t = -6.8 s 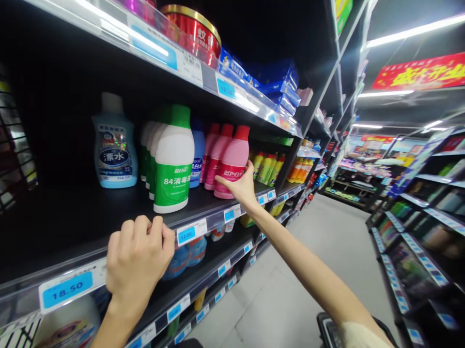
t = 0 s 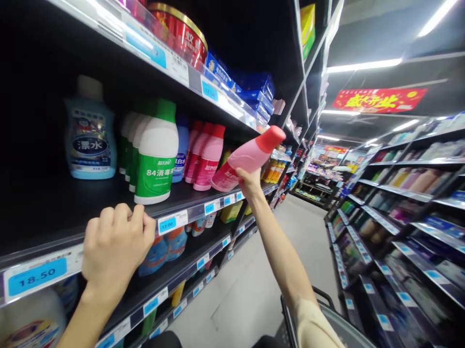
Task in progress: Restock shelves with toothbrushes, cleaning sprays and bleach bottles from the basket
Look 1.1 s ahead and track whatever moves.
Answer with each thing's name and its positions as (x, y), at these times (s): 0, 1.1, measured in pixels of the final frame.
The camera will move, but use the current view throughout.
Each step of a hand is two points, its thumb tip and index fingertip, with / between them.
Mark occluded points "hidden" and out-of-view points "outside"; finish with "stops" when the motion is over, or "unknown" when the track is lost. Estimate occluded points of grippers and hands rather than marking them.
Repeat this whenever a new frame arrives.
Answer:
pink bleach bottle with red cap: (246, 159) (222, 162)
right hand: (236, 168)/(239, 158) (210, 164)/(237, 151)

